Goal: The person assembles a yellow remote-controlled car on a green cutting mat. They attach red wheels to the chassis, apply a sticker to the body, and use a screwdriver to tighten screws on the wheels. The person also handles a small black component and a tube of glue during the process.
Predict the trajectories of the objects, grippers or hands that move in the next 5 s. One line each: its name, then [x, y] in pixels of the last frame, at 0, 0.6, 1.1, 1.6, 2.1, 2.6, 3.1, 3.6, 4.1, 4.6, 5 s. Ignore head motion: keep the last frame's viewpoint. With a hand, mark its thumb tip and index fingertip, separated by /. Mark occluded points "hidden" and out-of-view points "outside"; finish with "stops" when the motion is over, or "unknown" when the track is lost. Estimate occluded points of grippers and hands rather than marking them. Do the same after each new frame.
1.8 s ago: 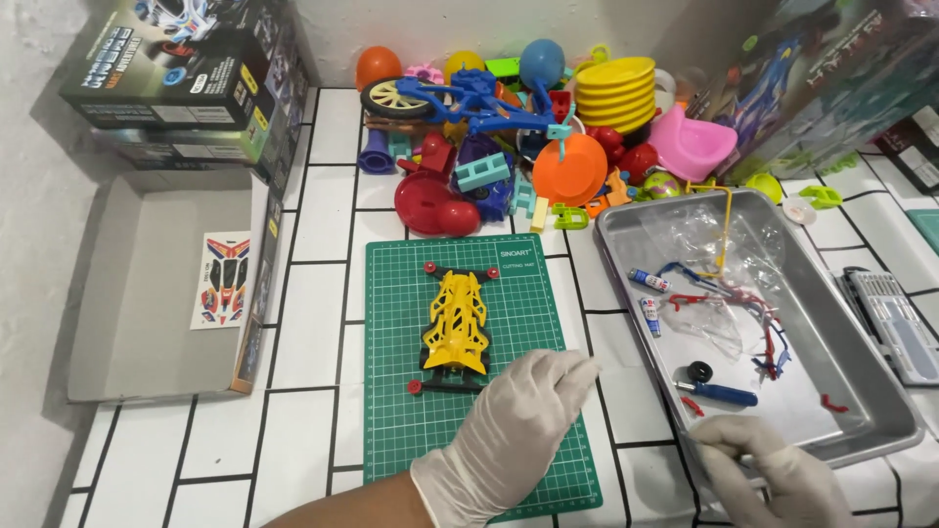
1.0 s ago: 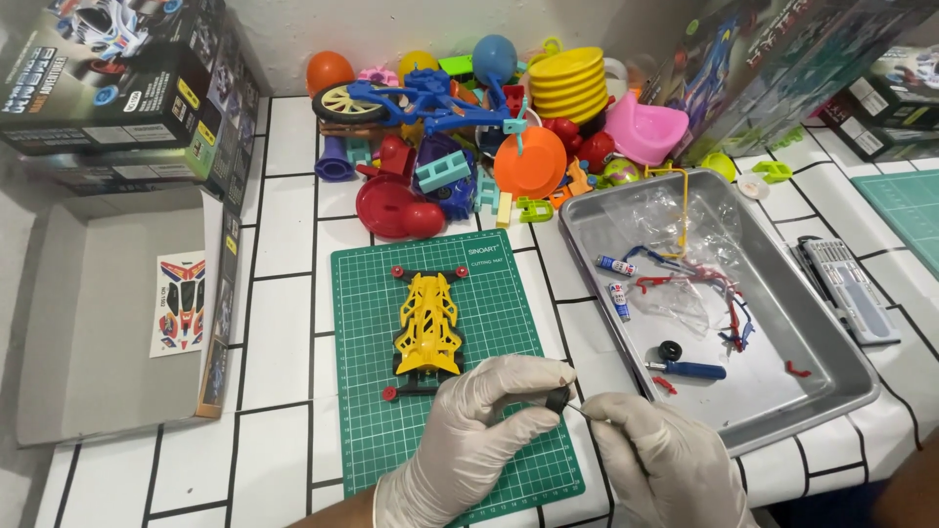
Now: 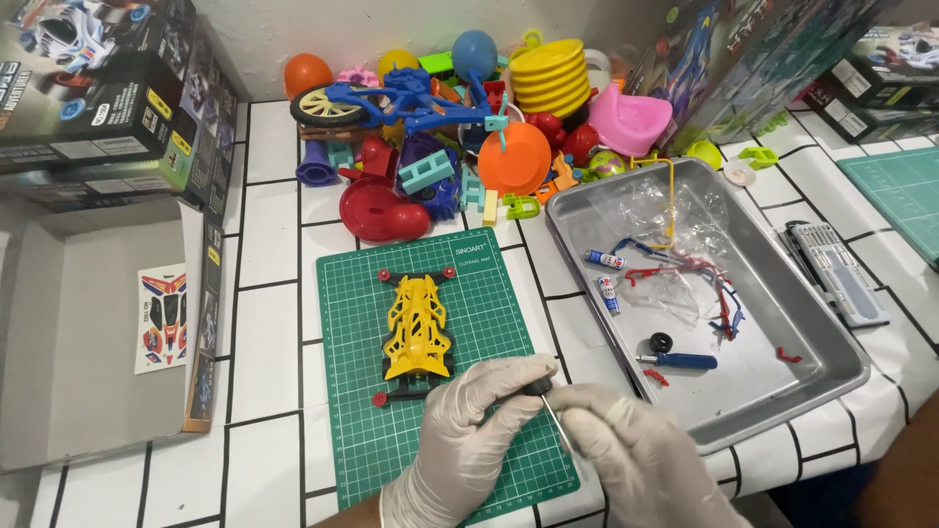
black toy car wheel: [538, 386] [547, 398] [530, 366] [514, 354] [504, 346] stops
thin metal axle: [558, 424] [541, 459] [534, 411] [529, 371] [524, 336] stops
left hand: [538, 397]/[546, 366] [534, 401]/[541, 386] [527, 381]/[528, 354] [401, 369]/[412, 336] [395, 424]/[391, 395] [441, 463]/[450, 441] [437, 454]/[447, 433] [490, 453]/[502, 429] [499, 461]/[503, 466] [478, 450]/[488, 446] [421, 419]/[447, 393]
right hand: [570, 413]/[549, 406] [552, 402]/[555, 390] [541, 380]/[541, 353] [524, 361]/[515, 344] [581, 351]/[572, 317] [726, 404]/[719, 402] [723, 408]/[738, 405] [649, 403]/[640, 402] [491, 457]/[485, 452] [478, 449]/[466, 435] [463, 401]/[463, 395]

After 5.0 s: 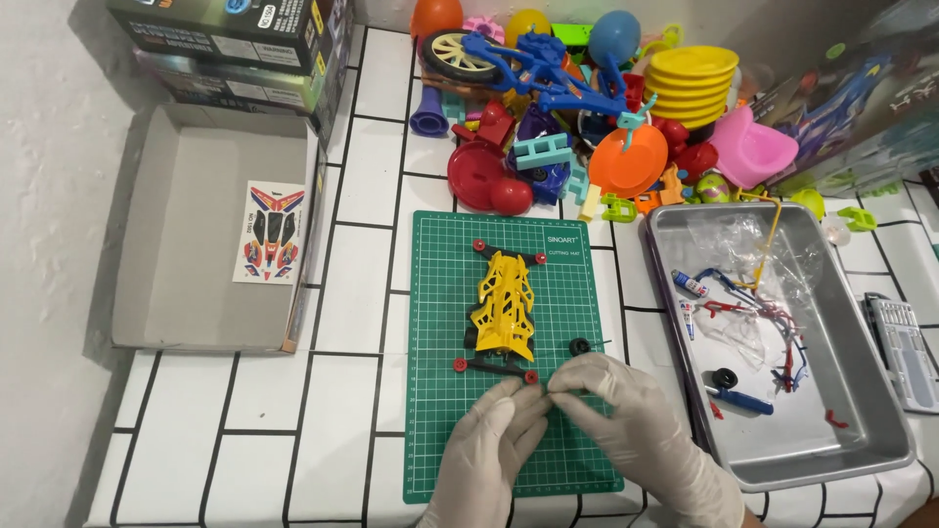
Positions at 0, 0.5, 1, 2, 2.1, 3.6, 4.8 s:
yellow toy car: [505, 308] [505, 308] [506, 318] [516, 315] [517, 315] [528, 316] [526, 314]
blue-handled screwdriver: [742, 400] [742, 400] [742, 400] [742, 400] [742, 400] hidden [799, 397]
small red roller: [459, 364] [459, 364] [463, 375] [471, 364] [473, 364] [486, 360] [475, 360]
left hand: [502, 398]/[519, 377] [515, 390]/[541, 382] [518, 387]/[545, 385] [527, 375]/[538, 393] [530, 375]/[540, 394] [540, 379]/[543, 397] [542, 375]/[548, 385]
right hand: [552, 394]/[555, 389] [543, 385]/[537, 377] [545, 384]/[539, 386] [552, 387]/[547, 382] [554, 387]/[548, 381] [557, 392]/[574, 395] [790, 414]/[780, 385]

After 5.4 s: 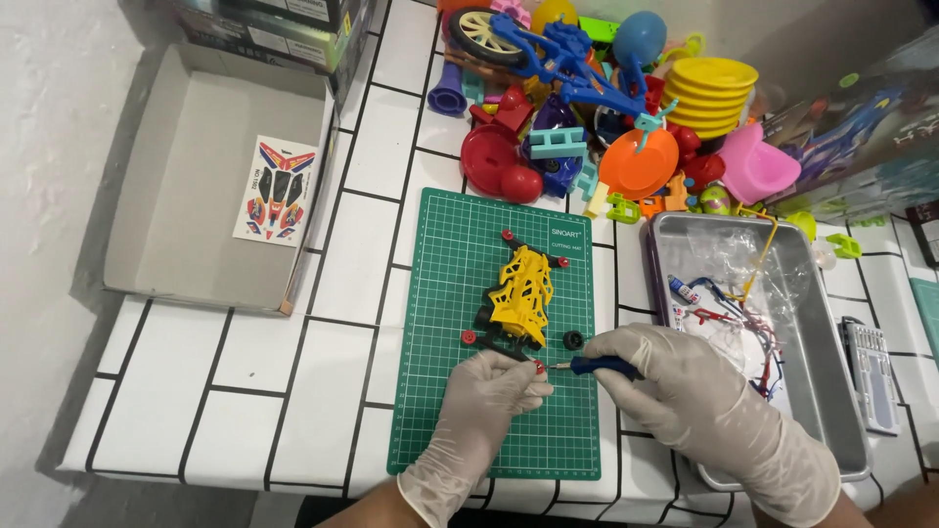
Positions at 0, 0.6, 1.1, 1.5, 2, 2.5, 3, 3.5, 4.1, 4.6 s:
yellow toy car: [522, 298] [524, 299] [525, 300] [523, 299] [524, 297] [525, 300] [525, 298] [527, 302] [546, 286] [551, 288]
blue-handled screwdriver: [599, 365] [591, 358] [578, 361] [579, 368] [585, 369] [583, 374] [583, 376] [619, 366] [731, 412] [742, 423]
small red roller: [468, 337] [470, 337] [470, 336] [468, 337] [466, 334] [468, 333] [467, 334] [469, 335] [502, 318] [502, 318]
left hand: [538, 360]/[536, 373] [530, 355]/[532, 372] [530, 355]/[533, 373] [531, 356]/[540, 371] [529, 357]/[534, 367] [530, 357]/[535, 369] [530, 357]/[536, 371] [529, 359]/[536, 372] [540, 382]/[549, 383] [534, 326]/[531, 286]
right hand: [601, 373]/[586, 356] [590, 369]/[578, 350] [568, 374]/[590, 351] [574, 382]/[583, 360] [581, 385]/[583, 358] [568, 386]/[596, 366] [575, 394]/[589, 363] [602, 368]/[610, 361] [734, 423]/[737, 408] [559, 347]/[579, 318]

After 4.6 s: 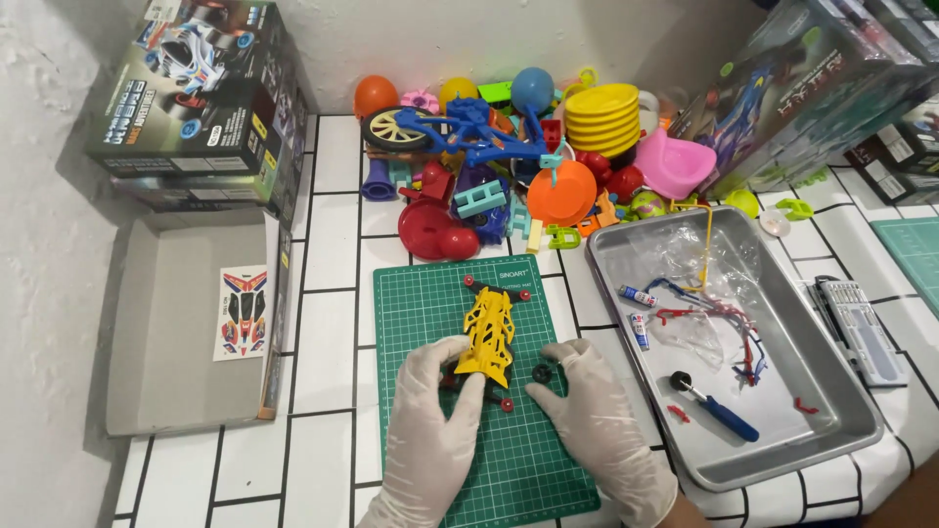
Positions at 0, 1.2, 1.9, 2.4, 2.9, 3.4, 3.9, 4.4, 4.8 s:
yellow toy car: [487, 337] [500, 368] [514, 375] [526, 390] [542, 404] [550, 409] [536, 410] [516, 418] [520, 371]
black toy car wheel: [541, 374] [595, 391] [595, 377] [596, 364] [600, 372] [602, 378] [587, 400] [562, 441] [551, 418]
left hand: [476, 377]/[465, 342] [531, 388]/[477, 311] [542, 406]/[489, 320] [541, 418]/[499, 342] [542, 425]/[512, 371] [542, 429]/[521, 381] [535, 426]/[521, 364] [526, 414]/[533, 374] [467, 384]/[442, 338]
right hand: [529, 385]/[543, 352] [592, 397]/[579, 371] [606, 381]/[576, 357] [610, 376]/[596, 346] [605, 378]/[591, 354] [607, 380]/[586, 355] [580, 397]/[537, 363] [589, 416]/[549, 389] [581, 388]/[549, 363]

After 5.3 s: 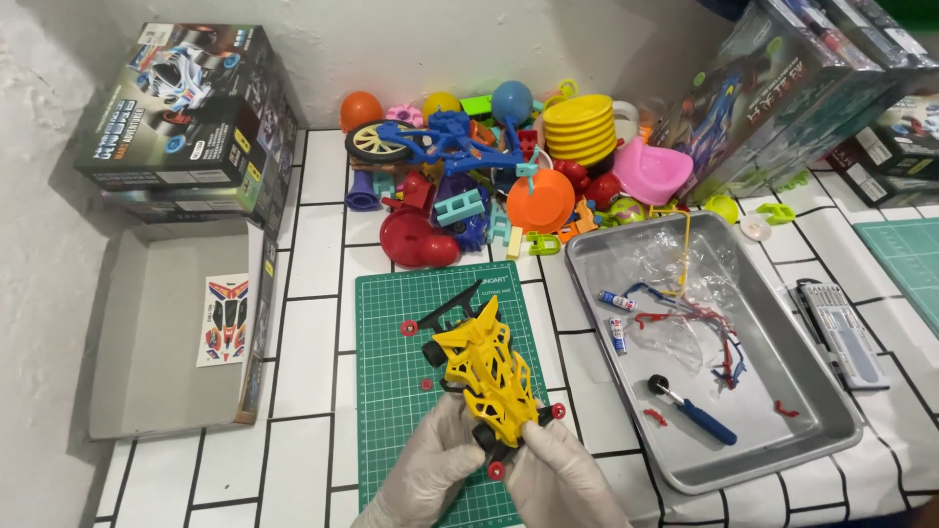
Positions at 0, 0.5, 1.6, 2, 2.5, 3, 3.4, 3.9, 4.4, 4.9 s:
yellow toy car: [487, 375] [465, 347] [471, 347] [486, 363] [483, 367] [485, 367] [488, 368] [482, 363] [489, 369] [493, 371]
black toy car wheel: [486, 437] [468, 410] hidden hidden hidden hidden hidden hidden hidden hidden
black toy car wheel: [657, 384] [657, 384] [581, 388] [545, 402] [539, 406] [536, 405] [534, 403] [537, 406] [538, 412] [537, 414]
left hand: [488, 450]/[503, 385] [477, 416]/[506, 346] [488, 381]/[507, 336] [502, 407]/[523, 367] [502, 413]/[527, 379] [501, 407]/[525, 370] stops
right hand: [522, 421]/[485, 390] [563, 493]/[537, 447] [583, 410]/[584, 372] [552, 423]/[547, 384] [549, 424]/[541, 394] [545, 419]/[538, 392] [542, 417]/[535, 393] [548, 408]/[523, 396] [533, 409]/[488, 391] [529, 412]/[486, 397]

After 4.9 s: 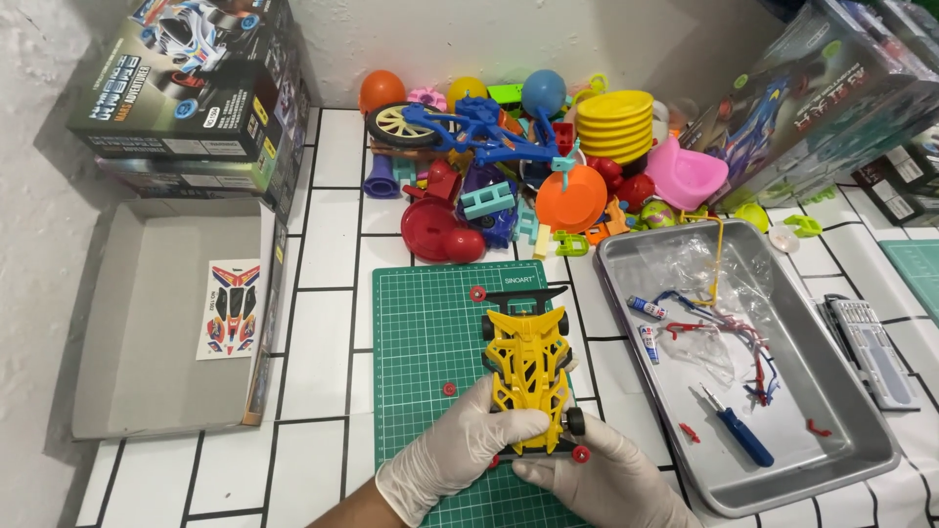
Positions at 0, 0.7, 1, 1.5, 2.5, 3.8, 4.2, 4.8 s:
yellow toy car: [528, 373] [495, 340] [504, 342] [588, 392] [385, 282] [406, 298] stops
black toy car wheel: [575, 421] [557, 350] [563, 340] [620, 341] [330, 274] [356, 296] stops
small red roller: [449, 389] [449, 389] [449, 389] [447, 387] [442, 384] [437, 361] [429, 359] [425, 364]
left hand: [548, 416]/[572, 371] [517, 365]/[534, 326] [514, 363]/[551, 340] [512, 369]/[567, 362] [366, 280]/[381, 262] [402, 305]/[401, 286] stops
right hand: [564, 418]/[513, 399] [558, 389]/[542, 354] [564, 375]/[563, 324] [639, 369]/[617, 348] [446, 392]/[442, 374] [445, 368]/[445, 361] [440, 371]/[436, 360] [439, 372]/[429, 356]

